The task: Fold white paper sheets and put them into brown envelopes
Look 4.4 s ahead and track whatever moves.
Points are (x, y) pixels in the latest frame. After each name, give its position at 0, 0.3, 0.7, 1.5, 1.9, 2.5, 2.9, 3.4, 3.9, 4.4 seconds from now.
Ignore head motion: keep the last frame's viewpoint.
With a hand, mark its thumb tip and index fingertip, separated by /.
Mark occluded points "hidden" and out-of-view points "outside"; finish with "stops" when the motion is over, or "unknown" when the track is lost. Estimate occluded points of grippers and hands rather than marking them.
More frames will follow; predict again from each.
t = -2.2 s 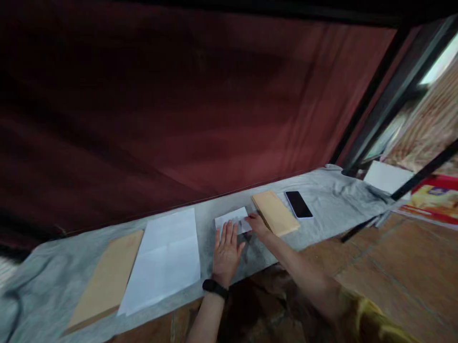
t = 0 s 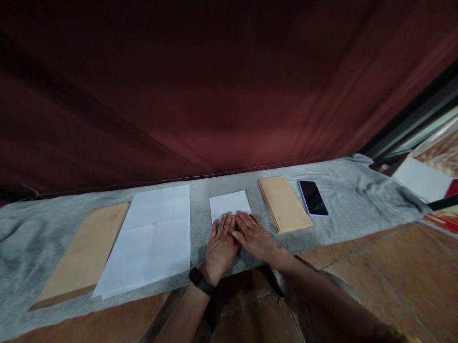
right hand: (235, 233)/(235, 217) (247, 221)/(245, 210) (247, 222)/(245, 212) (233, 230)/(232, 218) (227, 231)/(230, 214) (227, 229)/(228, 214) (229, 225)/(231, 211) (234, 213)/(235, 201) (236, 208)/(237, 196) (240, 211)/(239, 199)

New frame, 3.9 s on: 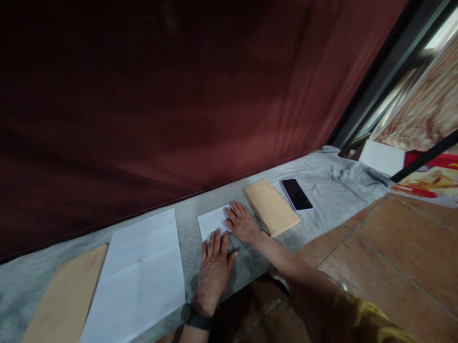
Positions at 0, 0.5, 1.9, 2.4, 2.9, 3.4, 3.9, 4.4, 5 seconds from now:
left hand: (232, 252)/(228, 235) (237, 252)/(229, 232) (231, 254)/(226, 235) (231, 253)/(222, 237) (226, 254)/(214, 239) (223, 253)/(213, 238) (239, 245)/(236, 228) (232, 240)/(226, 225) (225, 245)/(211, 230)
right hand: (227, 222)/(226, 210) (231, 225)/(229, 212) (230, 250)/(226, 232) (235, 249)/(230, 232) (238, 249)/(236, 227) (239, 247)/(238, 227) (243, 244)/(237, 227) (241, 242)/(236, 228) (239, 244)/(236, 227)

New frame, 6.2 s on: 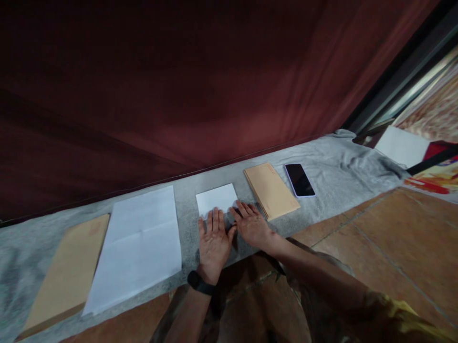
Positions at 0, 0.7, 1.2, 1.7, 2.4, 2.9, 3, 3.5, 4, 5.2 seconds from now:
left hand: (233, 227)/(223, 212) (229, 230)/(212, 214) (227, 230)/(206, 215) (238, 229)/(229, 211) (240, 229)/(230, 211) (242, 228)/(230, 211) (242, 228)/(230, 211) (245, 227)/(234, 210) stops
right hand: (236, 223)/(231, 210) (237, 224)/(235, 208) (237, 224)/(236, 208) (240, 219)/(235, 207) (226, 210)/(222, 202) (224, 203)/(220, 194) (225, 202)/(220, 194) (227, 200)/(221, 192) (225, 200)/(219, 191) (218, 203)/(213, 196)

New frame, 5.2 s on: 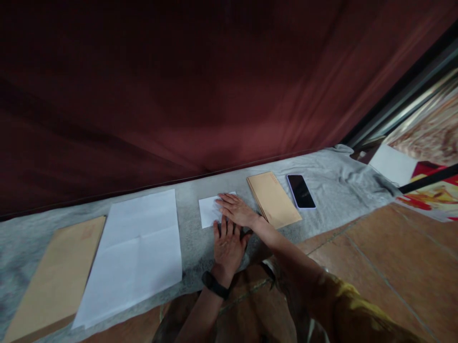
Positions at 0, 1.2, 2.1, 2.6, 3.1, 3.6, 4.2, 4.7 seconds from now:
left hand: (246, 235)/(239, 220) (246, 235)/(239, 219) (227, 238)/(211, 223) (238, 238)/(229, 219) (233, 237)/(221, 219) (226, 237)/(217, 220) (225, 238)/(220, 222) (222, 238)/(218, 222)
right hand: (221, 211)/(216, 203) (232, 211)/(223, 206) (232, 218)/(228, 200) (232, 218)/(228, 200) (235, 215)/(229, 199) (233, 210)/(229, 198) (229, 215)/(230, 199) (230, 218)/(230, 199)

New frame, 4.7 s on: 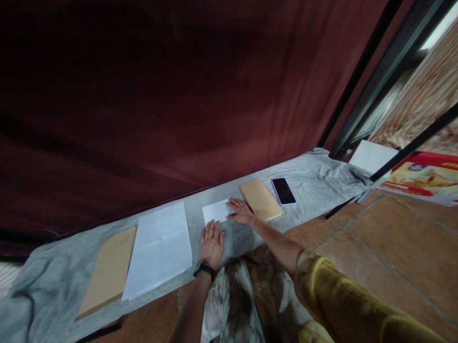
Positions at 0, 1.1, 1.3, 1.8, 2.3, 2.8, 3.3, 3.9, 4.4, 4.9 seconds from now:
left hand: (222, 234)/(218, 223) (224, 234)/(219, 222) (223, 234)/(218, 222) (224, 234)/(218, 222) (223, 234)/(219, 222) (225, 235)/(219, 222) (223, 235)/(225, 228) (227, 232)/(230, 233) (225, 233)/(228, 236) (241, 257)/(245, 259)

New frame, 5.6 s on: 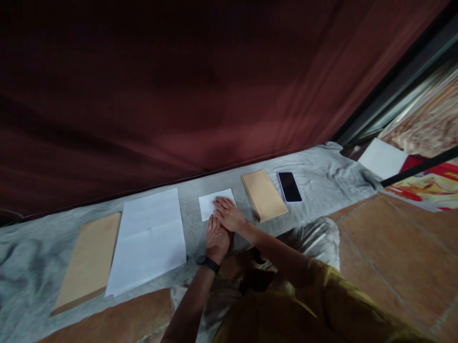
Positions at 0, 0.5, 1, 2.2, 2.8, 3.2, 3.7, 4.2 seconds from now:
folded white paper sheet: (217, 204) (217, 204) (217, 204) (217, 204) (217, 204) (217, 204) (222, 192) (219, 219)
left hand: (227, 229)/(226, 216) (218, 225)/(209, 212) (217, 210)/(209, 199) (233, 226)/(228, 212) (233, 227)/(228, 211) (232, 227)/(227, 212) (215, 214)/(217, 205) unknown
right hand: (216, 213)/(214, 204) (222, 208)/(222, 197) (223, 206)/(225, 194) (232, 208)/(230, 197) (234, 200)/(232, 191) (233, 198)/(232, 197) (234, 196)/(230, 191) (221, 241)/(214, 230)

